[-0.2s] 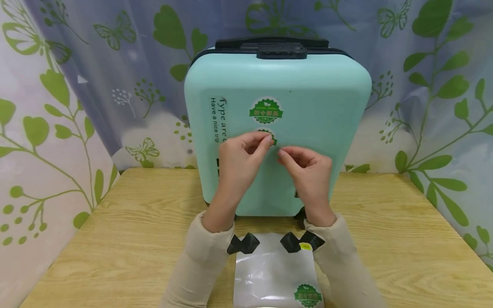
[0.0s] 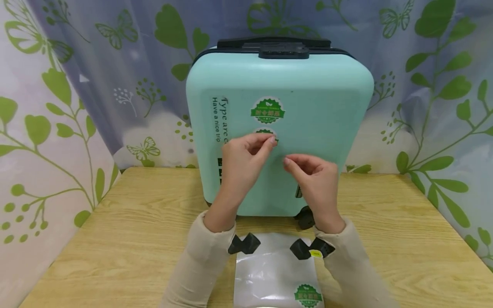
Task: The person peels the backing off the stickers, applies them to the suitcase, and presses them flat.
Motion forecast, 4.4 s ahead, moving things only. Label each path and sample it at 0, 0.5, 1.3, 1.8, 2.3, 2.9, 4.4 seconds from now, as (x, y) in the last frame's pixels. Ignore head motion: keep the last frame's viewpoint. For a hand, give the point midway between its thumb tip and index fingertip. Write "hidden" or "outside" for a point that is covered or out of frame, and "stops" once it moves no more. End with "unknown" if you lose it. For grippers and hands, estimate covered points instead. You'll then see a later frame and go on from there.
round green sticker: (308, 296) (308, 296) (308, 296) (308, 296) (308, 296) (307, 292) (305, 281)
white glossy backing sheet: (276, 272) (276, 272) (276, 272) (276, 272) (276, 272) (276, 267) (275, 261)
left hand: (275, 139) (279, 147) (290, 212) (294, 256) (293, 280) (291, 281) (287, 273)
right hand: (282, 159) (286, 192) (294, 236) (301, 256) (305, 274) (305, 275) (296, 275)

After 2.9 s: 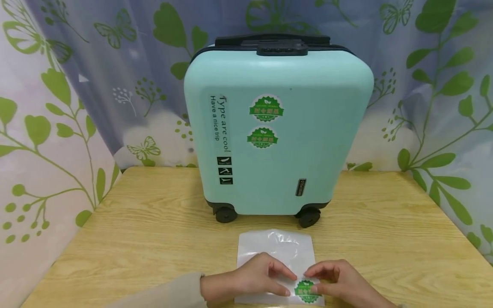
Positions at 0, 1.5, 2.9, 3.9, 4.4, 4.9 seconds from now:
round green sticker: (307, 291) (305, 280) hidden hidden hidden (300, 273)
left hand: (291, 280) (287, 272) (288, 270) (285, 271) stops
right hand: (306, 274) (296, 274) (296, 268) (300, 270) (299, 270) (300, 263)

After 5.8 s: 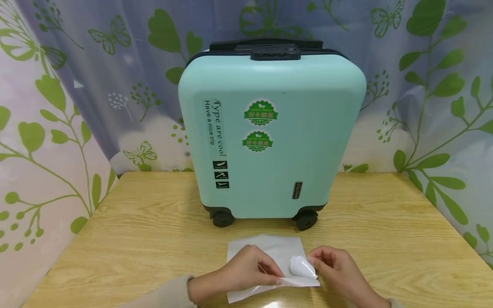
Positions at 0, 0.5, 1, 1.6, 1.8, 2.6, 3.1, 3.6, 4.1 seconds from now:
round green sticker: (303, 268) (305, 265) (307, 254) (304, 245) (300, 244) (296, 239) (293, 237) (289, 237) (285, 237)
left hand: (281, 275) (281, 274) (281, 276) (278, 256) (277, 246) (281, 233) (280, 231) (277, 230) (276, 227)
right hand: (305, 254) (306, 249) (307, 241) (306, 233) (303, 230) (299, 225) (298, 224) (294, 227) (288, 233)

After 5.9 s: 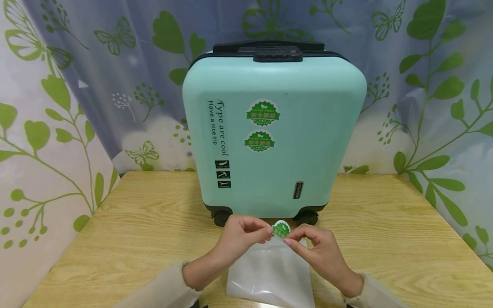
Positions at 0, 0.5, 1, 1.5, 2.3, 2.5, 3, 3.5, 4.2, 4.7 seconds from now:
round green sticker: (281, 229) (279, 229) (271, 215) (268, 206) (264, 197) (263, 193) (260, 180) (258, 172) (257, 168) (258, 167)
left hand: (271, 226) (269, 225) (258, 210) (255, 204) (251, 197) (251, 193) (250, 186) (248, 177) (247, 172) (247, 172)
right hand: (285, 236) (282, 237) (283, 232) (278, 215) (273, 202) (273, 197) (271, 184) (268, 176) (268, 172) (268, 171)

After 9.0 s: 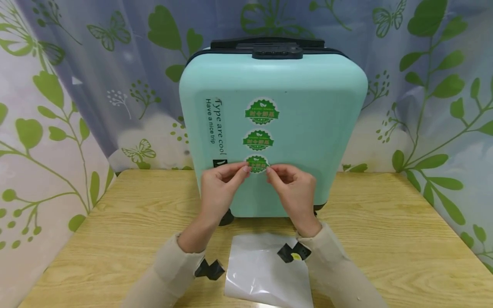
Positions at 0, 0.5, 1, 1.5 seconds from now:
left hand: (249, 166) (260, 165) (263, 160) (268, 165)
right hand: (265, 169) (265, 169) (267, 170) (274, 178)

